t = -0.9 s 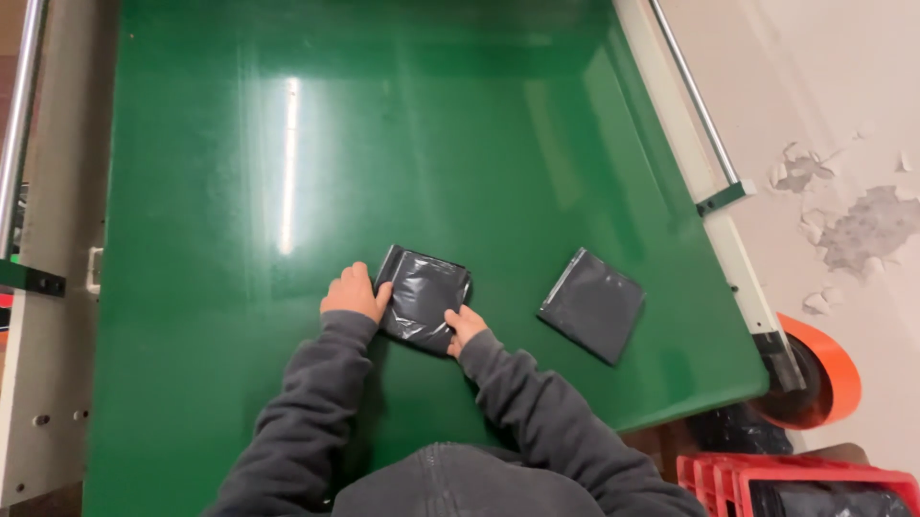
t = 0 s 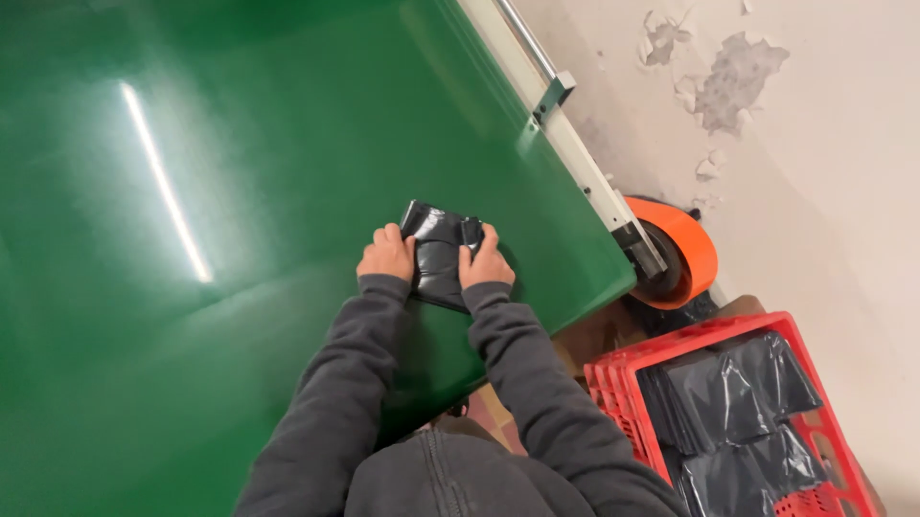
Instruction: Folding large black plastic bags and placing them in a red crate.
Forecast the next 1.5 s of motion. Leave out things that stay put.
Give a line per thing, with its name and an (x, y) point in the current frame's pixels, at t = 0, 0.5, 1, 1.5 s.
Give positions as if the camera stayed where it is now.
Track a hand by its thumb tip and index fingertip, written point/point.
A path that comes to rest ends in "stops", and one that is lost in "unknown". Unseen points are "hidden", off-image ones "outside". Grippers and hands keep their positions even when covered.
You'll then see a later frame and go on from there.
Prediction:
folded black plastic bag: (440, 254) (464, 271) (689, 391) (707, 382)
left hand: (413, 237)/(393, 238) (450, 273)/(461, 247) (509, 351)/(519, 325) (391, 381)/(380, 360)
right hand: (463, 248)/(488, 223) (482, 266)/(497, 207) (722, 426)/(740, 434) (739, 365)/(778, 356)

